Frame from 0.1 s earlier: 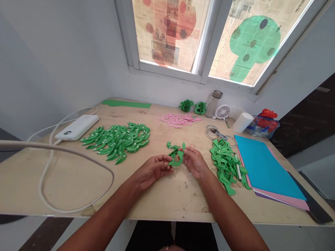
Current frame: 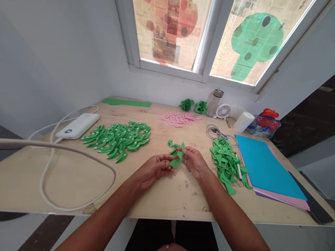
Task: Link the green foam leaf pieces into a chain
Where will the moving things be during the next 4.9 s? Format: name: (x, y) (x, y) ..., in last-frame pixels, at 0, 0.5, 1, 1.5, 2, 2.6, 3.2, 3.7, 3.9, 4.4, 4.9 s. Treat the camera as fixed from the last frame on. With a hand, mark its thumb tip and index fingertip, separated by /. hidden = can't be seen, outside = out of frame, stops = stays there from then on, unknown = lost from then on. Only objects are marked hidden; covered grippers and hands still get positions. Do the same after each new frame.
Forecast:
green foam leaf piece: (180, 156) (177, 157) (188, 148) (185, 151) (186, 152) (188, 150) (187, 151) (186, 152) (184, 153) (181, 154) (181, 156)
green foam leaf piece with white dots: hidden (171, 172) (180, 160) (173, 152) (180, 146) (187, 150) (186, 151) (186, 151) (184, 152) (180, 154) (181, 156)
small bunch of green foam leaf pieces: (173, 147) (173, 147) (173, 150) (156, 145) stops
left hand: (173, 164)/(174, 159) (171, 178)/(171, 158) (180, 163)/(179, 151) (177, 156)/(174, 146) (181, 157)/(180, 138) (184, 160)/(187, 142) (183, 162)/(188, 145) (182, 154)/(182, 144) (179, 148)/(178, 146) (178, 148)/(177, 149) (179, 150)/(179, 153)
right hand: (183, 151)/(184, 151) (180, 152)/(182, 151) (193, 145)/(194, 145) (188, 147)/(189, 147) (188, 147)/(188, 147) (189, 146)/(189, 145) (190, 147)/(186, 146) (188, 146)/(187, 147) (186, 148)/(185, 148) (183, 150)/(181, 151) (182, 151)/(180, 153)

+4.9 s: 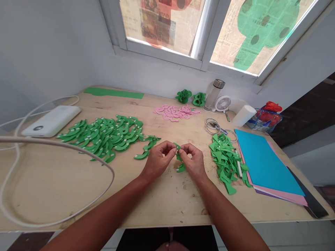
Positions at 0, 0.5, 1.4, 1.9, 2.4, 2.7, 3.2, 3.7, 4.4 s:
green foam leaf piece: (179, 157) (181, 155) (178, 150) (176, 148) (181, 156) (180, 157) stops
left hand: (177, 150)/(176, 153) (177, 149)/(175, 152) (178, 150)/(177, 153) (175, 146)/(174, 150) (180, 154)/(179, 158) stops
right hand: (180, 151)/(178, 153) (182, 149)/(181, 150) (186, 146)/(184, 146) (187, 145)/(186, 146) (183, 148)/(182, 149) (182, 150)/(180, 150) stops

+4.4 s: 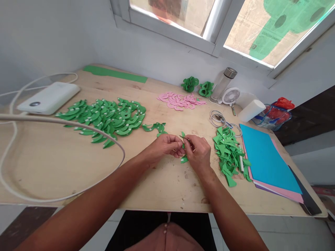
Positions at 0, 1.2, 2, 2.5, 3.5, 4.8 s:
green foam leaf piece: (184, 148) (184, 148) (184, 148) (183, 146) (184, 142) (185, 141)
green foam leaf piece with white dots: (184, 148) (184, 148) (184, 148) (183, 146) (184, 142) (185, 141)
left hand: (186, 144)/(184, 149) (186, 144)/(183, 149) (185, 147)/(183, 149) (183, 146)/(181, 146) (183, 141)/(181, 143) (183, 140)/(182, 141)

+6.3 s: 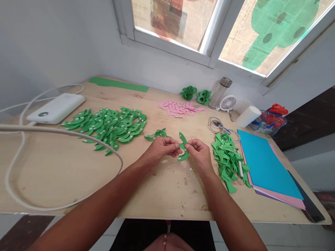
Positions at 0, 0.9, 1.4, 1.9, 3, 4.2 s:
green foam leaf piece: (183, 147) (183, 146) (184, 148) (184, 149) (186, 156) (181, 142)
green foam leaf piece with white dots: (183, 147) (183, 146) (184, 148) (184, 149) (186, 156) (181, 142)
left hand: (182, 146)/(180, 148) (181, 145)/(179, 148) (183, 147)/(181, 150) (183, 148)/(181, 151) (183, 156)/(183, 159) (180, 142)/(178, 144)
right hand: (185, 145)/(187, 146) (187, 144)/(188, 141) (184, 146)/(184, 147) (185, 145)/(185, 148) (188, 144)/(185, 146) (182, 147)/(181, 150)

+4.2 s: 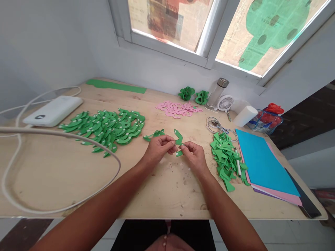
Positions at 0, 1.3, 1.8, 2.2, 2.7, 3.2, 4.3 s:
green foam leaf piece: (179, 142) (176, 142) (177, 142) (180, 138) (182, 137) (184, 134) (190, 141)
green foam leaf piece with white dots: (179, 142) (176, 142) (177, 142) (180, 138) (182, 137) (184, 134) (190, 141)
left hand: (178, 142)/(176, 144) (180, 145)/(176, 150) (179, 143)/(176, 147) (181, 143)/(178, 150) (182, 147)/(179, 152) (183, 149)/(182, 152) (180, 150)/(182, 151)
right hand: (181, 147)/(179, 150) (180, 147)/(177, 152) (178, 149)/(179, 156) (182, 146)/(182, 151) (183, 145)/(183, 150) (186, 144)/(184, 146) (184, 144)/(182, 146)

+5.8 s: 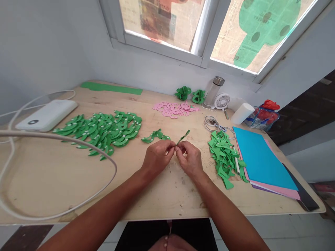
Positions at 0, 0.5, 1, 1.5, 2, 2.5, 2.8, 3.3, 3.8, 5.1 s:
green foam leaf piece: (182, 139) (183, 138) (184, 138) (184, 138) (184, 138) (184, 137) (184, 137) (185, 137) (177, 130) (181, 135)
green foam leaf piece with white dots: (182, 139) (183, 138) (184, 138) (184, 138) (184, 138) (184, 137) (184, 137) (185, 137) (177, 130) (181, 135)
right hand: (178, 149)/(175, 150) (179, 150)/(176, 151) (178, 150)/(177, 152) (178, 150)/(177, 153) (179, 150)/(178, 154) (179, 150)/(178, 153) (179, 150)/(178, 152) (181, 150)/(179, 152) (179, 153)/(177, 157) (182, 144)/(182, 149)

